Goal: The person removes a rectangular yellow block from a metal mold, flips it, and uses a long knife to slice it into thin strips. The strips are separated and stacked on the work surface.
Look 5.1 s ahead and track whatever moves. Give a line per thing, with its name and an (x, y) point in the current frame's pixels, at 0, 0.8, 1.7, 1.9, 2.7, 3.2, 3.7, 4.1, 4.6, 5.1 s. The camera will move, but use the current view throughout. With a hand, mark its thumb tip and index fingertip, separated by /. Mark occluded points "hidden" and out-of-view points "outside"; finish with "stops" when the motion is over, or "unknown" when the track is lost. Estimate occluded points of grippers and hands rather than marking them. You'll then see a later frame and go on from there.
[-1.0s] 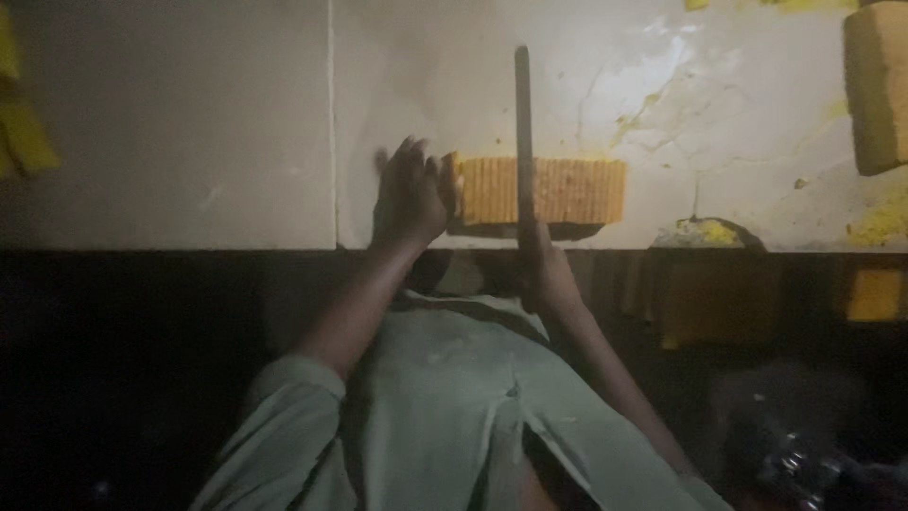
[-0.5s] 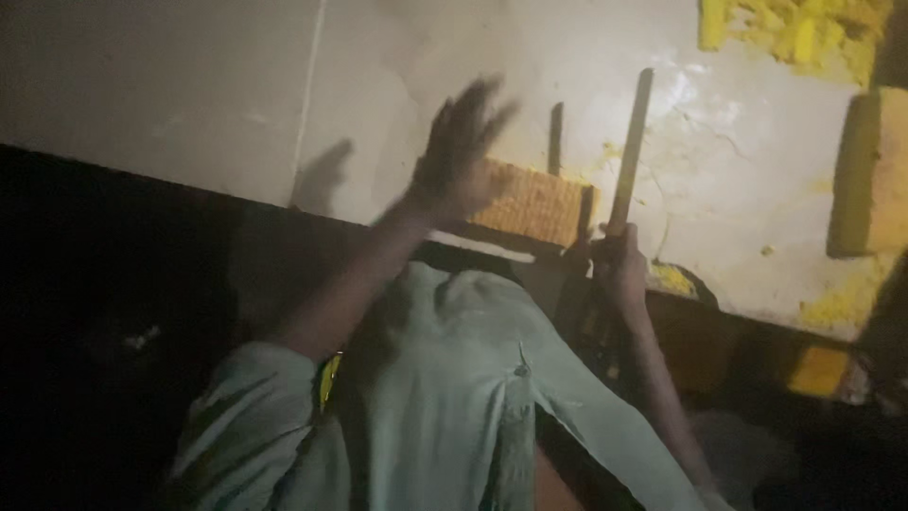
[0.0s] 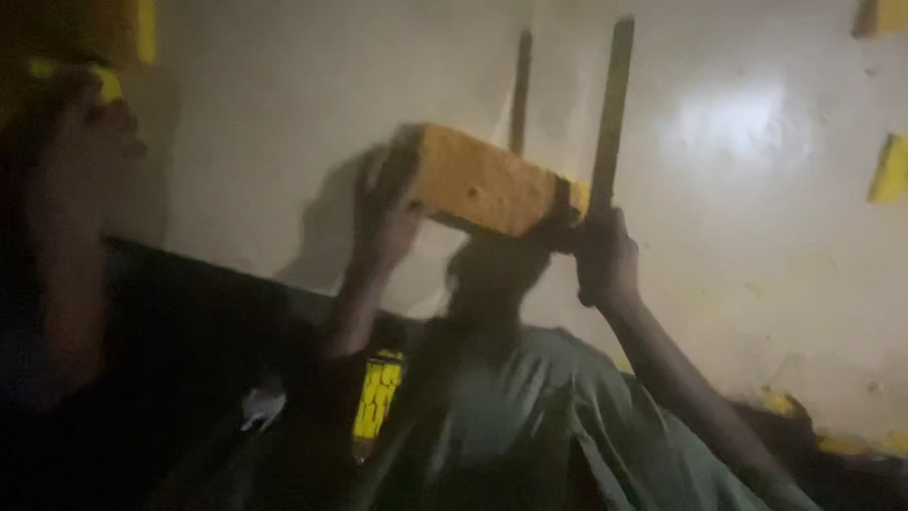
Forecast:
long knife: (609, 142) (635, 265) (874, 441) (871, 467) (861, 382) (727, 380) (714, 311) (683, 344) (665, 364) (690, 364)
fully sliced yellow loaf: (491, 182) outside hidden hidden hidden hidden hidden hidden hidden hidden
rectangular yellow loaf: outside outside outside outside (758, 343) (666, 335) (631, 334) stops
left hand: (429, 197)/(422, 147) (533, 303)/(536, 257) outside outside (781, 386)/(827, 328) (716, 390)/(753, 334) (707, 376)/(726, 333) (700, 372)/(722, 329) (704, 351)/(724, 321) (707, 364)/(727, 327)
right hand: (576, 243)/(582, 229) (671, 323)/(673, 311) (843, 486)/(856, 485) (845, 498)/(850, 496) (817, 432)/(849, 419) (698, 444)/(714, 422) (679, 385)/(689, 365) (654, 409)/(648, 410) (632, 429)/(649, 416) (664, 434)/(679, 408)

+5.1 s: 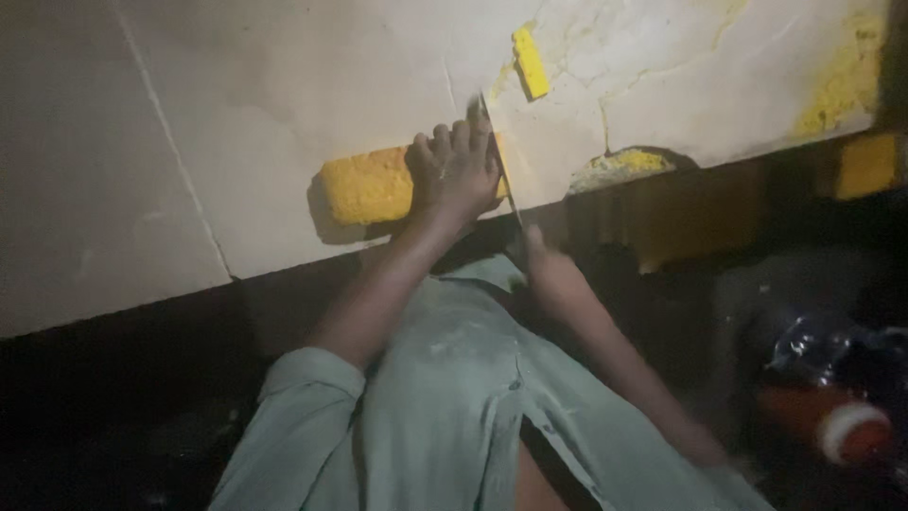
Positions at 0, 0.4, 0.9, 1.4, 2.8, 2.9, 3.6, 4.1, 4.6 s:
long knife: (505, 173) (490, 111) (491, 156) (503, 201) (473, 154) (467, 123) (446, 104) (455, 139) (468, 186)
left hand: (492, 157)/(474, 107) (491, 157)/(473, 107) (486, 162)/(468, 113) (476, 167)/(461, 118) (464, 160)/(443, 113) (460, 157)/(439, 107) (451, 165)/(432, 109) (451, 162)/(429, 110) (448, 165)/(425, 116)
right hand: (526, 258)/(529, 224) (495, 213)/(510, 185) (513, 248)/(519, 215) (524, 299)/(529, 252) (494, 253)/(507, 211) (484, 209)/(493, 201) (487, 173)/(467, 206) (466, 225)/(489, 205) (494, 275)/(496, 253)

